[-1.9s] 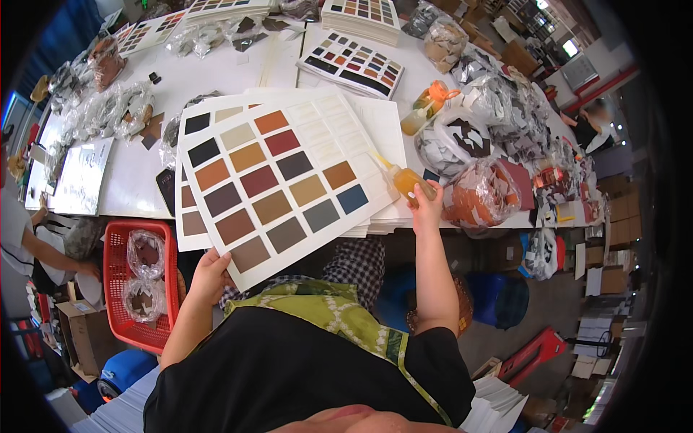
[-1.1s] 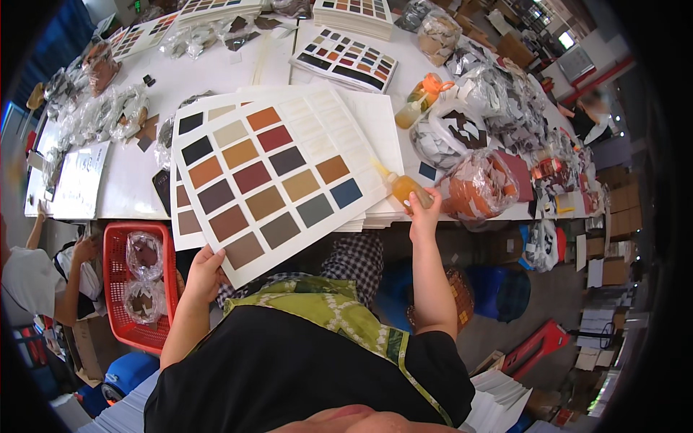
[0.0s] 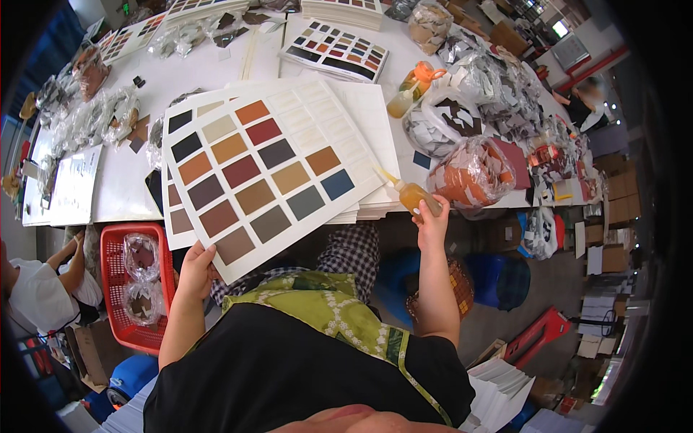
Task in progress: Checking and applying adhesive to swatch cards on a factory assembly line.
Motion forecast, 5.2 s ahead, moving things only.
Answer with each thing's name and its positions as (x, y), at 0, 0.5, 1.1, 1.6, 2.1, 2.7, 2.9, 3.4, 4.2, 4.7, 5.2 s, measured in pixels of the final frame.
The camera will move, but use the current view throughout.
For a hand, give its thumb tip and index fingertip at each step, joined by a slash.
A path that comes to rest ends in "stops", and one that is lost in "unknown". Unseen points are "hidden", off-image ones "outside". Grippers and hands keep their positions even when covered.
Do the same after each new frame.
amber glue squeeze bottle: (415, 197) (408, 201) (418, 175) (394, 169) (395, 176) (391, 172) (391, 172) (392, 169) (383, 164) (377, 165) (375, 168)
white color swatch card: (269, 173) (268, 173) (254, 147) (194, 30) (244, 29) (228, 52) stops
white color swatch card: (195, 114) (195, 114) (195, 114) (195, 114) (195, 114) (195, 114) (195, 114) (249, 154) (273, 175) stops
left hand: (212, 245)/(220, 236) (211, 246)/(220, 237) (197, 240)/(201, 208) (150, 72)/(155, 65) (210, 57)/(208, 48) (178, 85)/(169, 83) (166, 104)/(162, 89) (198, 251)/(168, 216) (241, 262)/(240, 252) stops
right hand: (423, 201)/(433, 197) (418, 204)/(426, 198) (430, 184)/(420, 171) (410, 179)/(407, 170) (411, 184)/(400, 171) (406, 178)/(400, 170) (405, 179)/(400, 170) (407, 176)/(398, 166) (388, 173)/(405, 159) (380, 171)/(396, 161) (378, 175)/(393, 166)

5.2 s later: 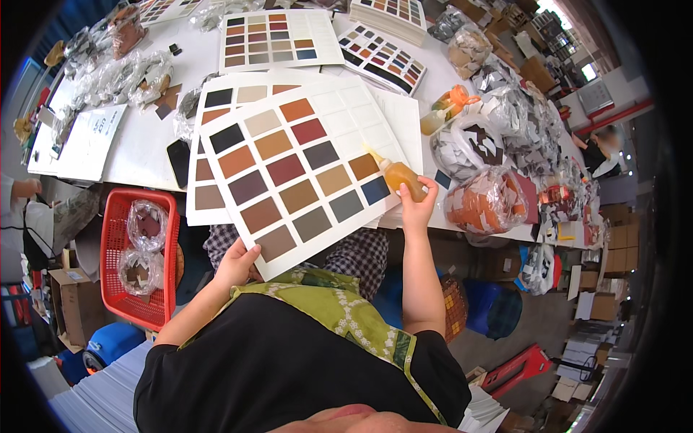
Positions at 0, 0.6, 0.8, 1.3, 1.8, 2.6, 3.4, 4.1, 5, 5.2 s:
amber glue squeeze bottle: (401, 179) (397, 169) (391, 170) (392, 154) (386, 147) (377, 130) (366, 122) (396, 123) (402, 137) (404, 143)
left hand: (256, 247)/(260, 236) (255, 246)/(259, 236) (255, 247)/(259, 237) (255, 245)/(259, 235) (256, 246)/(259, 234) (257, 246)/(261, 233) (255, 246)/(259, 233) (241, 241)/(244, 231) stops
right hand: (403, 186)/(418, 180) (401, 173)/(416, 169) (394, 176)/(411, 170) (396, 158)/(410, 154) (391, 150)/(406, 146) (382, 132)/(397, 129) (375, 123)/(388, 121) (396, 124)/(411, 122) (406, 139)/(417, 138) (408, 145)/(422, 144)

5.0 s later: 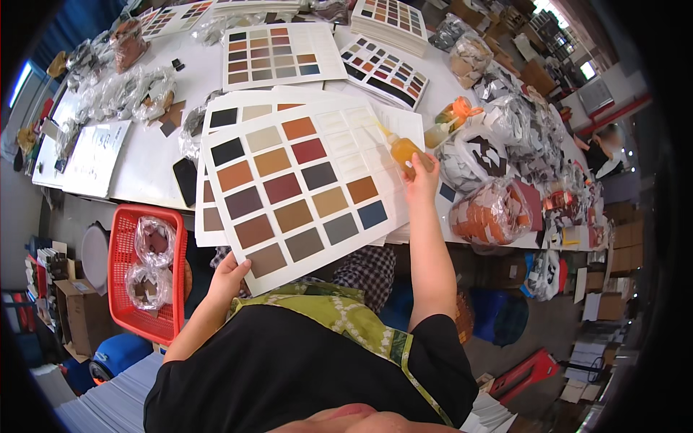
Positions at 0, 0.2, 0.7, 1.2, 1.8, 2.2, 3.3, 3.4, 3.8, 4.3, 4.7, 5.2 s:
amber glue squeeze bottle: (407, 154) (409, 160) (414, 168) (418, 180) (421, 192) (411, 200) (420, 221) (418, 224) (431, 232) (434, 239) (427, 241) (426, 238)
left hand: (247, 260)/(252, 250) (247, 259)/(251, 249) (246, 259)/(250, 249) (244, 259)/(250, 246) (241, 255)/(246, 242) (240, 256)/(245, 244) (238, 255)/(244, 243) (237, 253)/(242, 242) (237, 255)/(244, 243) (236, 255)/(242, 242) (234, 255)/(239, 242) (238, 270)/(233, 239)
right hand: (412, 155)/(423, 154) (414, 161)/(427, 160) (418, 169)/(431, 168) (426, 182)/(435, 180) (428, 195)/(438, 193) (418, 202)/(428, 198) (427, 224)/(437, 220) (428, 228)/(436, 223) (436, 236)/(447, 234) (441, 243)/(451, 241) (435, 245)/(444, 240) (437, 243)/(444, 239)

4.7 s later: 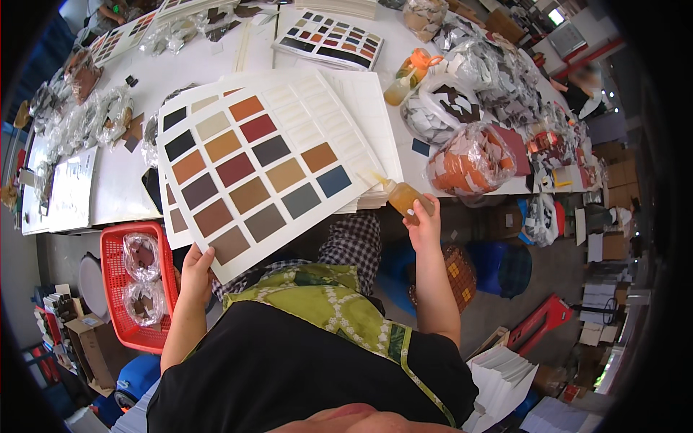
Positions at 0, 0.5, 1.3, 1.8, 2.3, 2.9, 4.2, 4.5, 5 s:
amber glue squeeze bottle: (406, 199) (405, 196) (413, 165) (415, 171) (416, 176) (414, 172) (388, 157) (403, 186) (405, 190)
white color swatch card: (260, 162) (270, 167) (241, 156) (259, 59) (267, 98) stops
white color swatch card: (189, 110) (189, 110) (189, 110) (189, 110) (189, 110) (318, 206) (331, 219) stops
left hand: (210, 250)/(214, 236) (215, 264)/(207, 234) (177, 189)/(186, 171) (225, 79)/(229, 76) (202, 112)/(192, 109) (266, 254)/(237, 232) (305, 265)/(305, 255) stops
right hand: (415, 202)/(424, 196) (418, 200)/(425, 195) (424, 169)/(415, 158) (427, 176)/(416, 167) (428, 182)/(417, 172) (424, 179)/(420, 171) (393, 159)/(403, 151) (409, 188)/(419, 181) (406, 194)/(419, 187)

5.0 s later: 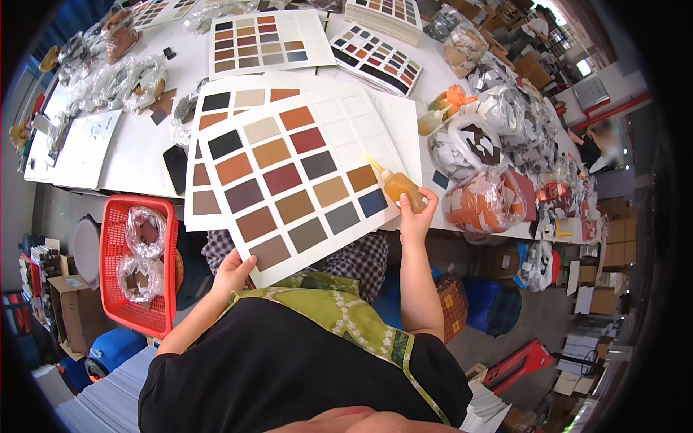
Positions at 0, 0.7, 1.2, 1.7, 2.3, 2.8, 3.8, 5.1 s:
amber glue squeeze bottle: (402, 191) (387, 185) (382, 172) (379, 153) (374, 137) (402, 133) (412, 158) (419, 186)
right hand: (403, 195)/(420, 190) (393, 191)/(410, 183) (384, 175)/(399, 168) (383, 157)/(396, 153) (379, 139)/(395, 133) (404, 134)/(419, 132) (414, 161)/(427, 159) (423, 189)/(434, 187)

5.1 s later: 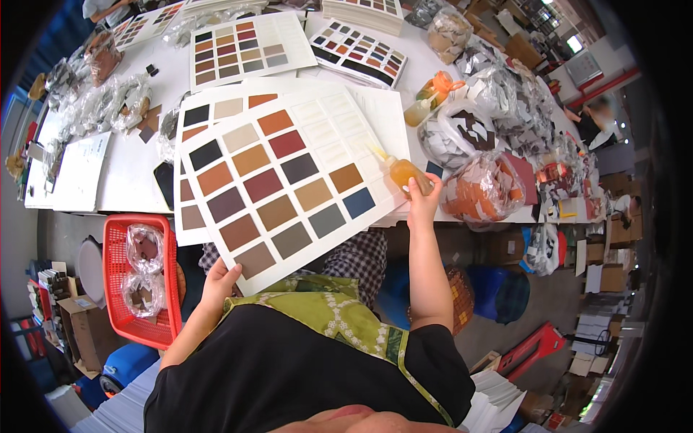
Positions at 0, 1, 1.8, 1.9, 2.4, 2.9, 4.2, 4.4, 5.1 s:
amber glue squeeze bottle: (407, 175) (416, 199) (415, 217) (411, 221) (413, 227) (414, 223) (392, 168) (390, 170) (383, 170)
white color swatch card: (287, 176) (284, 177) (283, 176) (282, 176) (280, 176) (278, 177) (229, 176) (227, 173) (206, 158)
left hand: (238, 264)/(241, 253) (233, 263)/(236, 253) (229, 262)/(233, 250) (229, 261)/(232, 251) (225, 262)/(230, 250) (232, 269)/(226, 245) (142, 263)/(147, 238) (146, 255)/(148, 231) (125, 231)/(129, 216)
right hand: (411, 179)/(423, 175) (422, 203)/(433, 199) (420, 222)/(434, 216) (416, 225)/(429, 217) (418, 232)/(430, 224) (424, 228)/(429, 218) (407, 177)/(402, 169) (405, 179)/(400, 172) (397, 179)/(395, 172)

